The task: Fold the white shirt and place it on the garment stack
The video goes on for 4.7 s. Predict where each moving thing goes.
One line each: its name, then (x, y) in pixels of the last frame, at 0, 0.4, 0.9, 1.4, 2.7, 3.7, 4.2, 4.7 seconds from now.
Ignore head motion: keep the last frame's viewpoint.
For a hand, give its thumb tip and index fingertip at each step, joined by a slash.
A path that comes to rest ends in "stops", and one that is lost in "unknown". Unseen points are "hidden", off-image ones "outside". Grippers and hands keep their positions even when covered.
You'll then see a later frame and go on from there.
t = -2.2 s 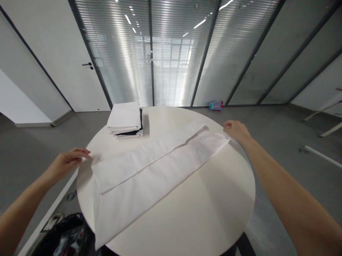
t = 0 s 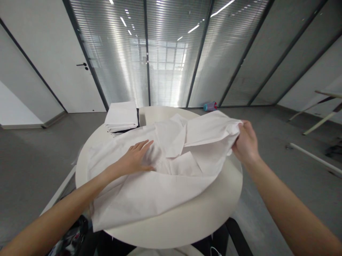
white shirt: (163, 165) (162, 170) (170, 169) (185, 192) (169, 171) (196, 111) (174, 121) (175, 122)
left hand: (152, 168)/(154, 142) (171, 163)/(173, 153) (125, 113)/(123, 117) (95, 122)/(92, 122) (178, 133)/(171, 124) (153, 119)/(154, 122) (148, 141)/(147, 146) (147, 143)/(147, 147)
right hand: (236, 122)/(236, 126) (224, 129)/(228, 132) (315, 126)/(302, 127) (251, 129)/(246, 128) (183, 119)/(179, 111) (193, 109)/(210, 93) (167, 131)/(167, 117) unknown

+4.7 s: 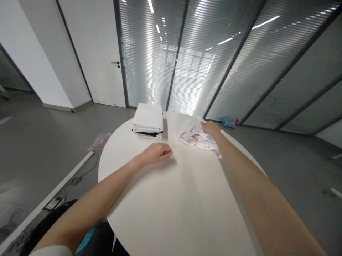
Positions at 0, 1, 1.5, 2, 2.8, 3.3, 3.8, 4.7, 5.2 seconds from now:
white shirt: (148, 117) (162, 102) (175, 177) (186, 190) (185, 189) (170, 193) (176, 187) (182, 204) (183, 220)
left hand: (172, 153)/(170, 157) (156, 129)/(163, 133) (158, 141)/(170, 151) (165, 155)/(166, 149) (154, 165)/(156, 169) (82, 161)/(85, 162) (180, 211)/(184, 201) outside (177, 154)/(178, 151)

